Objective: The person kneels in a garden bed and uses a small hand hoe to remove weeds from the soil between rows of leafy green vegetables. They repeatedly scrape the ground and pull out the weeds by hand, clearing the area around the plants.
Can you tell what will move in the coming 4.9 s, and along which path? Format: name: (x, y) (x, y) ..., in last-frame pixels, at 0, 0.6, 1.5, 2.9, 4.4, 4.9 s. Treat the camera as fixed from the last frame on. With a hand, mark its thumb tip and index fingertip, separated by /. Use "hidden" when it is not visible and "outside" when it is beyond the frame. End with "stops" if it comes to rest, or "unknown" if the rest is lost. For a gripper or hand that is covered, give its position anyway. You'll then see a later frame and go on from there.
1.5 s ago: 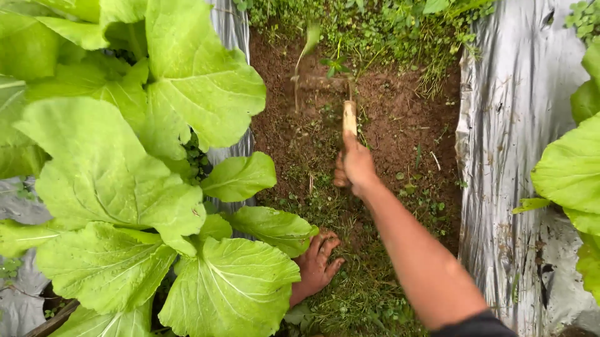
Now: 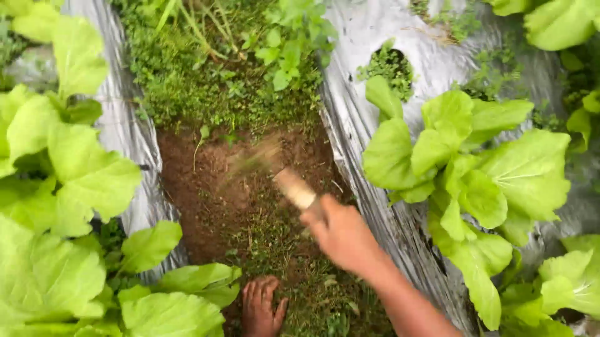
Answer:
small hand hoe with wooden handle: (292, 185) (316, 149) (317, 125) (277, 150) (271, 155) (248, 174)
right hand: (305, 219)/(314, 223) (314, 174)/(320, 174) (314, 159)/(324, 156) (276, 164)/(266, 180) (271, 172)/(268, 187) (252, 187)/(247, 204)

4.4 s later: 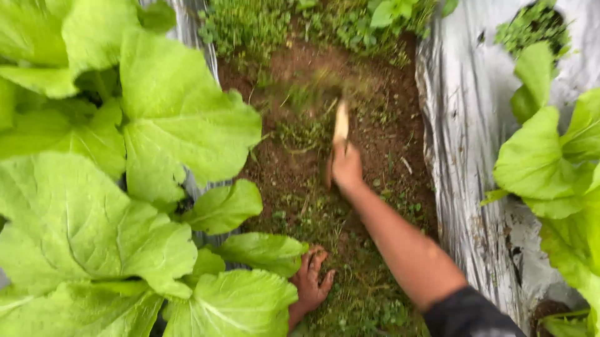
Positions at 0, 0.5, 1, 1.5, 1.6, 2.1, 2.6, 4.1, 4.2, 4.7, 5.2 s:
small hand hoe with wooden handle: (341, 120) (316, 139) (288, 87) (275, 62) (287, 89) (289, 74) (309, 63) (298, 87) (307, 104) (289, 96) (303, 113)
right hand: (338, 140)/(330, 156) (318, 155)/(309, 173) (283, 103)/(282, 129) (270, 79)/(256, 100) (281, 104)/(281, 129) (291, 90)/(280, 111) (303, 86)/(299, 97) (294, 109)/(290, 120) (305, 126)/(297, 137) (287, 116)/(277, 133) (305, 132)/(298, 155)

